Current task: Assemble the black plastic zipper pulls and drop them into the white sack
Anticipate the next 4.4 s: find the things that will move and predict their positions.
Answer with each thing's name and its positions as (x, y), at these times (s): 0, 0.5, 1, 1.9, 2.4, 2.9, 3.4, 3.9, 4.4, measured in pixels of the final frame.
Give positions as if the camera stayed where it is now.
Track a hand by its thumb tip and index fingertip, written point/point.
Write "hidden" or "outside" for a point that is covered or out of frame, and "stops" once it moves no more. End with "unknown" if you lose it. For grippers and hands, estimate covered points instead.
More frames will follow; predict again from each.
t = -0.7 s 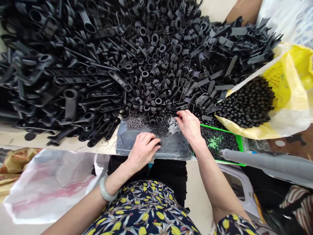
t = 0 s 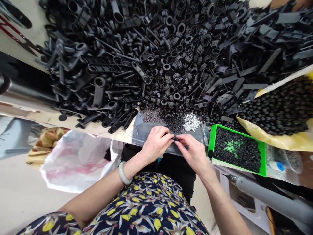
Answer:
gray electric screwdriver: (276, 204) (276, 204) (276, 204) (276, 204) (276, 204) (298, 178) (259, 153) (242, 144) (223, 139)
left hand: (173, 139)/(174, 137) (171, 140)/(173, 136) (169, 140)/(173, 135) (177, 140)/(177, 138) (176, 139)/(177, 138) (177, 140)/(177, 140) (178, 140)/(177, 139) (177, 140)/(176, 141) (175, 139)/(175, 143)
right hand: (178, 143)/(176, 139) (173, 140)/(172, 140) (173, 142)/(174, 135) (185, 140)/(182, 141) (177, 140)/(176, 139) (258, 175)/(277, 160) (198, 150)/(200, 135) (196, 135)/(198, 131) (187, 132)/(189, 130)

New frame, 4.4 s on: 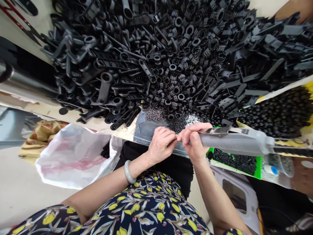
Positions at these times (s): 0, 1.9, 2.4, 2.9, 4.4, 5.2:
black plastic zipper pull: hidden (174, 140) (104, 155) hidden hidden hidden
black plastic zipper pull: hidden hidden hidden hidden (153, 144) (140, 130)
gray electric screwdriver: (231, 140) hidden hidden (254, 168) stops
left hand: (177, 139)/(177, 143) (177, 143)/(175, 141) (100, 146)/(101, 139) (128, 127)/(125, 125) (161, 146)/(159, 141) (150, 132)/(146, 129)

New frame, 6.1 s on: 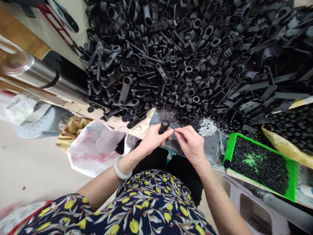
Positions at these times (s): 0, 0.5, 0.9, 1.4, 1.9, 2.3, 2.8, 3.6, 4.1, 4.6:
black plastic zipper pull: (163, 129) (166, 131) (158, 127) (165, 133) (165, 132) (166, 133) (167, 135) (167, 135) (169, 137) (169, 138)
left hand: (174, 130)/(170, 132) (175, 133)/(173, 139) (171, 128)/(168, 130) (178, 135)/(175, 138) (177, 133)/(173, 137) (180, 134)/(178, 138) (181, 138)/(178, 141) (180, 135)/(176, 138) (182, 137)/(178, 142) (184, 141)/(180, 142)
right hand: (177, 133)/(174, 131) (178, 135)/(176, 136) (187, 129)/(185, 125) (189, 135)/(186, 134) (187, 138)/(183, 135) (186, 139)/(183, 137) (183, 139)/(180, 139) (181, 141)/(181, 134) (182, 143)/(181, 139) (184, 144)/(182, 140)

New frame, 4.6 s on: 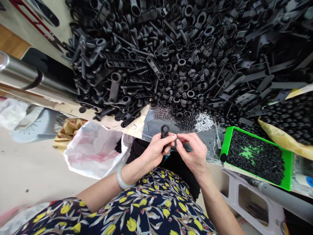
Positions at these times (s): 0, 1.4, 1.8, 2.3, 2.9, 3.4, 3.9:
black plastic zipper pull: (164, 134) (170, 138) (169, 138) (170, 139) (170, 142) stops
left hand: (179, 137)/(175, 139) (183, 142)/(179, 145) (183, 143)/(179, 145) (181, 143)/(180, 145) (175, 148)/(176, 140) (173, 149)/(175, 142) (172, 150)/(174, 143)
right hand: (179, 141)/(177, 137) (183, 146)/(181, 144) (183, 147)/(181, 145) (183, 145)/(181, 144) (177, 145)/(175, 143) stops

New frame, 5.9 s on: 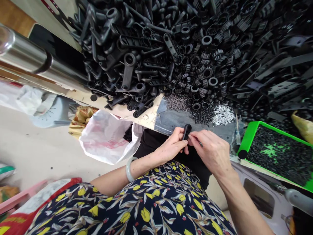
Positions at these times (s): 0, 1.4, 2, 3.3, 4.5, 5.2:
black plastic zipper pull: (186, 134) (185, 135) (188, 132) (198, 127) (197, 132) (201, 139)
left hand: (187, 143)/(189, 136) (189, 141)/(188, 134) (194, 135)/(190, 136) (206, 128)/(201, 119) (204, 131)/(203, 130) (202, 146)/(208, 144)
right hand: (192, 137)/(192, 137) (191, 141)/(188, 142) (248, 128)/(246, 121) (214, 133)/(211, 123) (196, 146)/(200, 133) (203, 143)/(199, 136)

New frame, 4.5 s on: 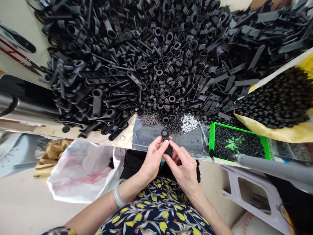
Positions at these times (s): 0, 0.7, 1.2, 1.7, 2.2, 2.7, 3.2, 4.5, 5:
black plastic zipper pull: (166, 142) (170, 147) (170, 149) (168, 147) (160, 137) (164, 141) (168, 138) (173, 140) (174, 142)
left hand: (170, 140)/(171, 139) (171, 153)/(176, 150) (168, 155)/(173, 152) (165, 153)/(161, 147) (160, 140)/(156, 125) (151, 143)/(151, 132) (168, 140)/(172, 138) (172, 141)/(173, 140) (171, 141)/(173, 139)
right hand: (168, 155)/(169, 142) (171, 151)/(169, 145) (167, 154)/(166, 146) (164, 150)/(162, 146) (181, 141)/(173, 133) (170, 146)/(169, 143) (202, 124)/(198, 121) (175, 143)/(173, 137) (174, 142)/(173, 141)

